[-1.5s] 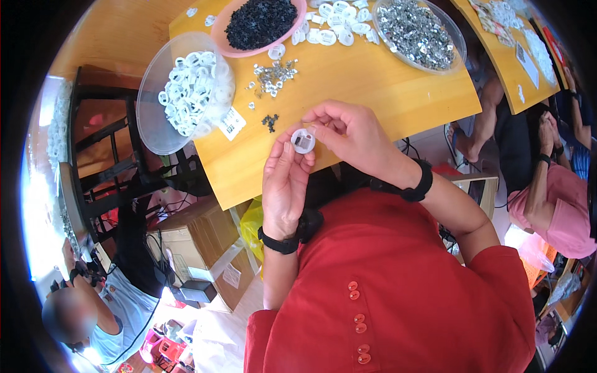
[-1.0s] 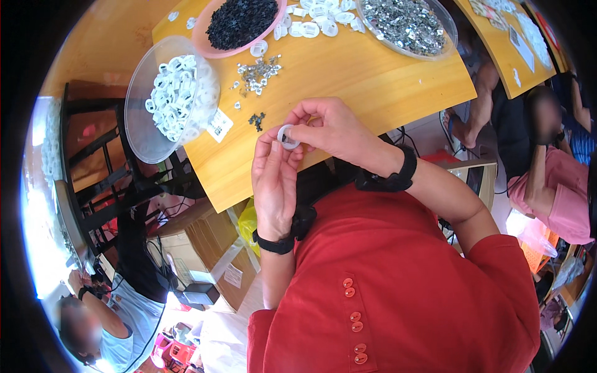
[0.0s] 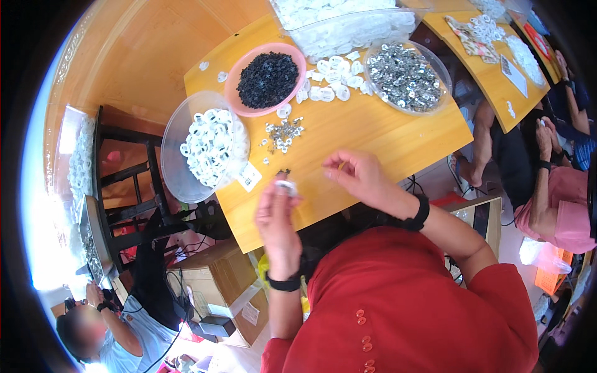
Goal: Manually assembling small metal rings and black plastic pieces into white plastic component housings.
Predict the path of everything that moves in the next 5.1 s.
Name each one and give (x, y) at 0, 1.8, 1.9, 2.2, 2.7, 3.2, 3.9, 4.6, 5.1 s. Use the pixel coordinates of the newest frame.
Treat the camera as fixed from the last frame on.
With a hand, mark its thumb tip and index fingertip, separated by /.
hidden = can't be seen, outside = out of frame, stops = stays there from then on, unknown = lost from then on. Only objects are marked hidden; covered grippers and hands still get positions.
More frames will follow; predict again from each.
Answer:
white round plastic housing: hidden (279, 203) (279, 204) (290, 199) (313, 190) (310, 191) (304, 188) (305, 189) (311, 188)
small metal ring piece: hidden hidden hidden (303, 161) (304, 175) (299, 176) (296, 166) (308, 190) (312, 189)
left hand: (275, 189)/(273, 175) (264, 210)/(268, 199) (265, 210)/(268, 199) (274, 202)/(279, 193) (298, 183)/(303, 180) (297, 185)/(299, 184) (290, 185)/(295, 182) (295, 185)/(301, 182) (298, 184)/(306, 183)
right hand: (328, 172)/(329, 165) (292, 149)/(289, 145) (291, 150)/(289, 147) (308, 158)/(305, 155) (308, 176)/(304, 172) (307, 176)/(310, 174) (306, 167)/(310, 163) (318, 199)/(313, 192) (319, 184)/(322, 176)

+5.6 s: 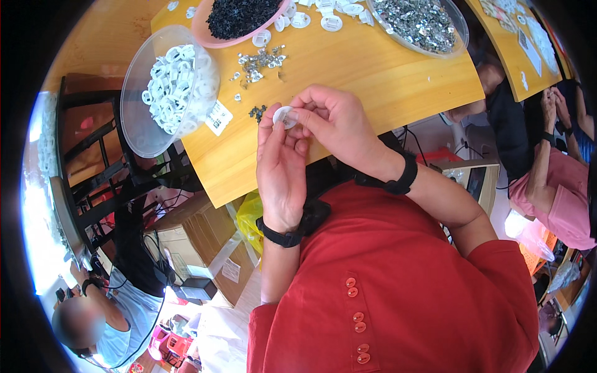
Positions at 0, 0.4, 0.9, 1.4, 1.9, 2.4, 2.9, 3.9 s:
white round plastic housing: (285, 117) (280, 122) (280, 122) (278, 127) (276, 130) (283, 133) (263, 153) hidden
small metal ring piece: (286, 118) (284, 120) (282, 123) (282, 127) (283, 131) (284, 134) (263, 154) hidden
left hand: (275, 122)/(279, 106) (274, 127)/(273, 110) (276, 128)/(273, 109) (274, 131)/(273, 114) (271, 136)/(272, 119) (276, 138)/(276, 123) (245, 156)/(253, 138) (263, 118)/(273, 118)
right hand: (293, 113)/(295, 115) (294, 118)/(295, 118) (294, 118)/(297, 118) (294, 122)/(294, 120) (292, 127)/(291, 124) (295, 126)/(293, 126) (271, 107)/(270, 102) (279, 120)/(278, 110)

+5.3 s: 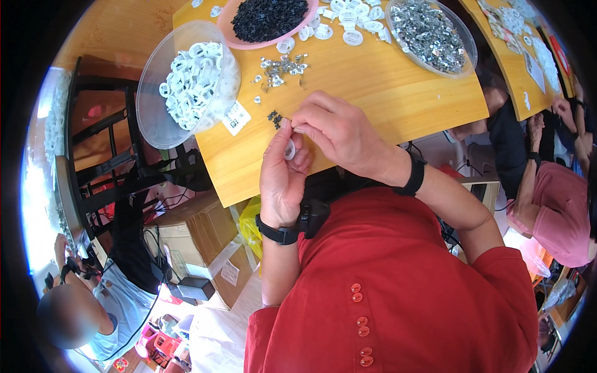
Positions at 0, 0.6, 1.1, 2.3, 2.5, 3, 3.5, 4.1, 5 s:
white round plastic housing: (289, 149) (294, 153) (299, 153) (296, 130) (297, 130) (295, 130) (300, 136) (299, 129) (311, 133)
small black plastic piece: hidden (294, 123) (300, 123) (300, 130) (301, 130) hidden hidden hidden (309, 132)
left hand: (282, 123)/(291, 132) (284, 125)/(294, 138) (288, 130)/(301, 135) (282, 135)/(289, 117) (285, 136)/(287, 118) (295, 141)/(287, 127) (295, 145)/(291, 132) (296, 139)/(293, 126) (294, 139)/(298, 122)
right hand: (306, 128)/(301, 124) (310, 133)/(311, 125) (312, 126)/(312, 120) (310, 129)/(314, 121) (310, 130)/(314, 122) (306, 133)/(312, 131) (309, 140)/(310, 138) (308, 132)/(307, 132) (311, 128)/(309, 125)

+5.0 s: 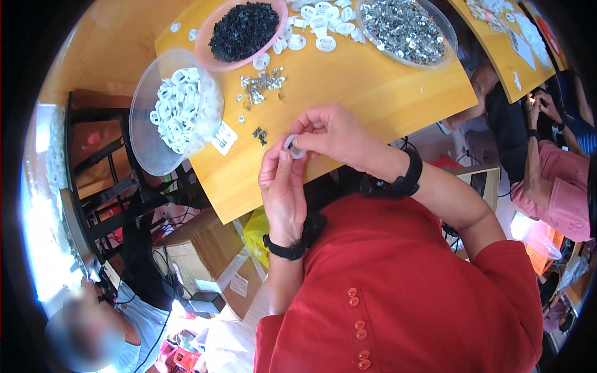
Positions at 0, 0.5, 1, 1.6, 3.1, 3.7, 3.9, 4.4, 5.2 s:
white round plastic housing: (295, 146) (264, 137) hidden hidden hidden hidden hidden hidden hidden
white round plastic housing: (326, 43) (326, 43) (325, 47) (291, 134) (266, 163) (266, 164) (266, 164) (267, 164) (281, 149)
small metal ring piece: hidden hidden hidden hidden (275, 133) (276, 149) (275, 149) (275, 151) (282, 150)
left hand: (279, 154)/(282, 136) (246, 146)/(247, 128) (249, 150)/(261, 133) (278, 149)/(281, 128) (275, 146)/(275, 135) (265, 151)/(270, 144) (265, 151)/(271, 145) (266, 149)/(270, 143) (259, 150)/(275, 137)
right hand: (293, 142)/(292, 139) (328, 115)/(327, 105) (329, 47)/(331, 37) (296, 128)/(296, 129) (277, 131)/(283, 134) (279, 141)/(287, 154) (281, 140)/(289, 149) (286, 151)/(289, 147) (298, 158)/(297, 150)

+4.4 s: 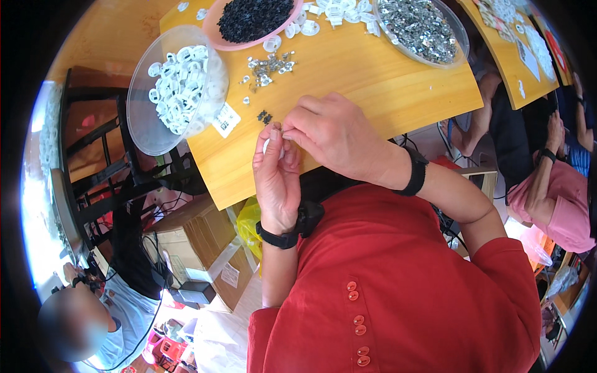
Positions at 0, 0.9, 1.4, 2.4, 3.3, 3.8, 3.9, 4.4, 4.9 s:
white round plastic housing: (271, 147) (287, 132) (288, 133) (290, 130) (281, 129) (280, 129) (279, 131) (280, 157) (293, 190)
small metal ring piece: (282, 134) (289, 133) (290, 134) (290, 131) hidden hidden hidden (282, 156) (295, 191)
left hand: (272, 132)/(276, 126) (264, 133)/(282, 121) (270, 132)/(282, 127) (268, 133)/(286, 120) (277, 131)/(278, 117) (276, 131)/(278, 115) (276, 134)/(277, 117) (275, 158)/(280, 134) (292, 199)/(289, 164)
right hand: (294, 135)/(298, 131) (305, 143)/(306, 134) (306, 142)/(309, 132) (295, 128)/(297, 126) (293, 129)/(295, 128) (295, 131)/(297, 127) (293, 133)/(295, 129) (296, 158)/(296, 155) (313, 189)/(310, 183)

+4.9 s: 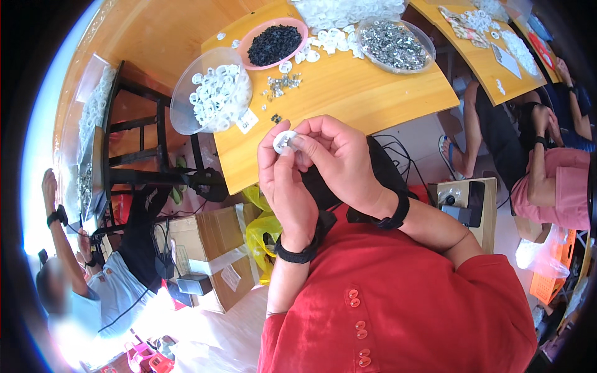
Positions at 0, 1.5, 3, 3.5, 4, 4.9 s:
white round plastic housing: (285, 142) (287, 176) (279, 131) (292, 135) (265, 144) (271, 143)
small metal ring piece: (286, 143) hidden hidden (292, 135) (265, 145) (270, 143)
left hand: (284, 148)/(284, 124) (289, 179)/(283, 158) (273, 134)/(281, 122) (287, 143)/(286, 129) (255, 149)/(261, 137) (257, 145)/(266, 135)
right hand: (299, 140)/(298, 139) (310, 179)/(308, 173) (288, 132)/(290, 127) (297, 126)/(293, 128) (282, 102)/(281, 100) (284, 117)/(285, 117)

